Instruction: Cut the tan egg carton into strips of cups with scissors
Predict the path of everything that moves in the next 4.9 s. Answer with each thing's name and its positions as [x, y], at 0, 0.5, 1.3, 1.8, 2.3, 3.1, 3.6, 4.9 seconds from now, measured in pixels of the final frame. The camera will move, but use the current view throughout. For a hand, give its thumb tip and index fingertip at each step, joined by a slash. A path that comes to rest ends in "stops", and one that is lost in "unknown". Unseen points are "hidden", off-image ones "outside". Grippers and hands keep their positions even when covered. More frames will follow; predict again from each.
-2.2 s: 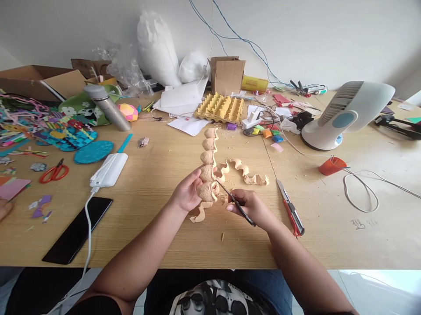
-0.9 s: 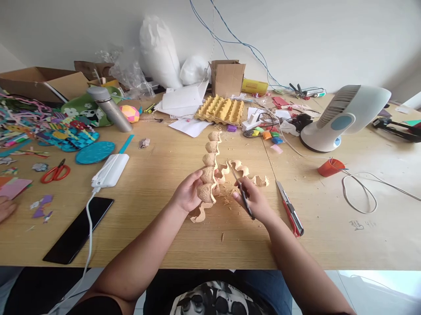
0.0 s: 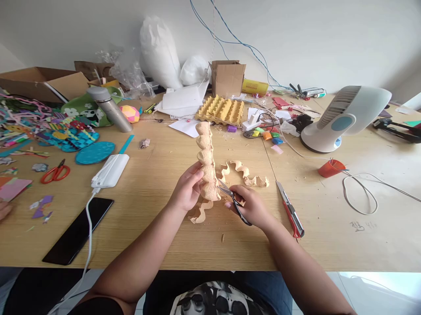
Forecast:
tan egg carton strip of cups: [207, 162] [211, 165] [211, 159] [228, 186] [226, 191] [226, 192] [226, 192] [227, 170]
black-handled scissors: [234, 198] [234, 198] [236, 203] [236, 212] [235, 216] [234, 217] [234, 217] [245, 187]
left hand: [204, 171]/[206, 160] [208, 176]/[211, 166] [205, 174]/[204, 157] [216, 196]/[221, 178] [220, 200]/[224, 184] [221, 201]/[225, 184] [219, 201]/[224, 184] [222, 185]/[220, 168]
right hand: [224, 203]/[227, 195] [226, 198]/[229, 191] [226, 206]/[232, 205] [228, 219]/[235, 220] [228, 223]/[233, 224] [227, 224]/[236, 224] [227, 226]/[235, 224] [228, 195]/[236, 186]

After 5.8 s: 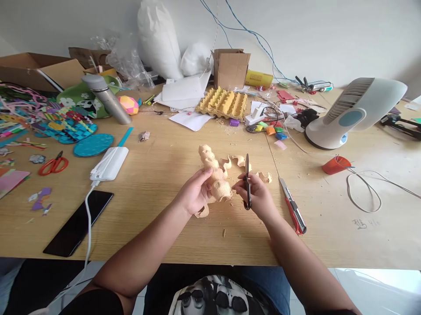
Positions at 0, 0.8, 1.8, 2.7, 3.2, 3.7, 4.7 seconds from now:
tan egg carton strip of cups: [214, 173] hidden [215, 166] [221, 165] [211, 154] [212, 155] [216, 155]
black-handled scissors: [247, 181] [242, 189] [248, 193] [245, 190] [235, 195] stops
right hand: [233, 188]/[239, 179] [226, 202]/[232, 190] [232, 191]/[237, 182] [230, 193]/[236, 181] [225, 201]/[228, 195] [223, 202]/[226, 197] [224, 199]/[233, 199]

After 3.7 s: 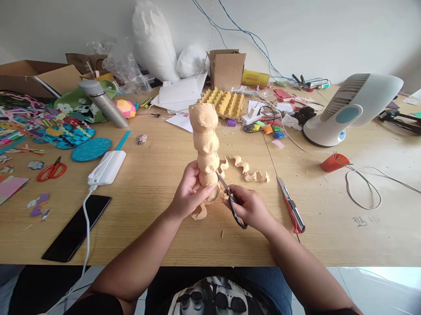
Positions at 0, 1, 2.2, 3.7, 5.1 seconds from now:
tan egg carton strip of cups: [207, 156] [212, 156] [216, 163] [221, 190] [232, 171]
black-handled scissors: [232, 198] [234, 197] [238, 198] [241, 211] [250, 180]
left hand: [216, 188]/[207, 162] [215, 188]/[212, 165] [207, 182]/[211, 160] [210, 198]/[216, 182] [222, 189]/[225, 167]
right hand: [221, 202]/[224, 198] [221, 200]/[231, 200] [225, 204]/[234, 203] [229, 214]/[240, 216] [231, 188]/[241, 178]

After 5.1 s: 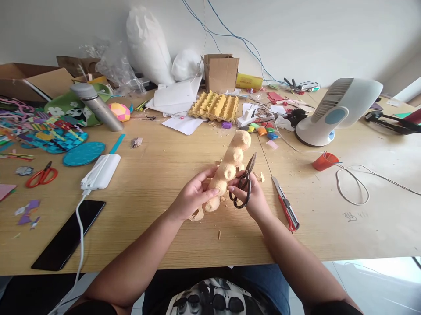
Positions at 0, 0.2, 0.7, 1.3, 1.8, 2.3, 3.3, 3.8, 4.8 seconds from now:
tan egg carton strip of cups: [228, 171] [230, 172] [232, 172] [228, 173] [223, 166] [230, 175] [201, 162] [204, 165] [202, 168]
black-handled scissors: [245, 179] [247, 180] [247, 179] [249, 179] [247, 177] [252, 178] [232, 188] [231, 193] [233, 192]
left hand: [218, 190]/[220, 168] [221, 192]/[222, 171] [224, 195]/[223, 174] [219, 189]/[223, 173] [215, 186]/[215, 168] [223, 196]/[223, 173] [208, 183]/[202, 161] [212, 190]/[205, 165] [214, 191]/[205, 167]
right hand: [227, 188]/[237, 178] [230, 185]/[238, 178] [233, 184]/[240, 177] [233, 183]/[241, 176] [235, 182]/[241, 175] [235, 183]/[244, 176] [225, 194]/[226, 184] [225, 201]/[225, 190] [227, 198]/[230, 187]

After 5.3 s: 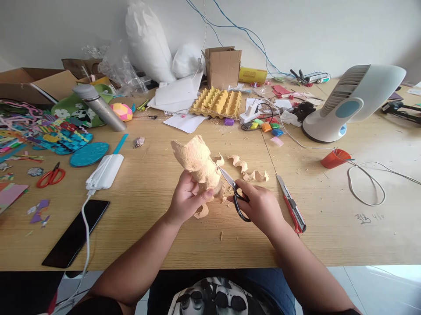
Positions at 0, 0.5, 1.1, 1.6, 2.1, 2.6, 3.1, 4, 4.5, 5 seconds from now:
tan egg carton strip of cups: [201, 166] [201, 165] [206, 167] [201, 165] [201, 167] [202, 168] [201, 166] [202, 169] [202, 168] [203, 182]
left hand: [213, 192]/[205, 168] [213, 191]/[207, 167] [214, 193]/[208, 167] [212, 190]/[204, 165] [214, 195]/[206, 165] [213, 195]/[205, 164] [209, 193]/[202, 164] [214, 195]/[205, 166] [212, 195]/[204, 166] [198, 178]/[209, 165]
right hand: [229, 196]/[232, 188] [227, 198]/[229, 187] [230, 197]/[233, 188] [227, 198]/[231, 187] [225, 199]/[229, 188] [230, 197]/[231, 190] [231, 196]/[233, 186] [227, 199]/[231, 192] [231, 193]/[235, 188] [228, 197]/[232, 198]

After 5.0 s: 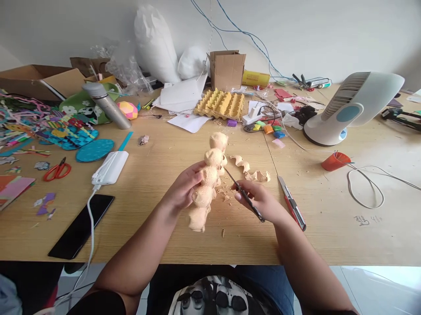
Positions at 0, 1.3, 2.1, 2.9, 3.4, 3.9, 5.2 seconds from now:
tan egg carton strip of cups: [209, 179] [201, 204] [203, 194] [226, 190] [227, 190] [229, 191] [216, 179]
black-handled scissors: [241, 192] [241, 213] [240, 211] [253, 179] [252, 179] [253, 179] [247, 193]
left hand: [204, 175]/[214, 163] [209, 200]/[221, 192] [208, 190]/[219, 180] [225, 194]/[230, 171] [225, 195]/[228, 171] [227, 197]/[229, 172] [209, 180]/[212, 160]
right hand: [232, 194]/[235, 196] [234, 221]/[242, 222] [232, 223]/[239, 218] [235, 185]/[245, 176] [235, 186]/[243, 177] [235, 187]/[242, 177] [230, 194]/[235, 183]

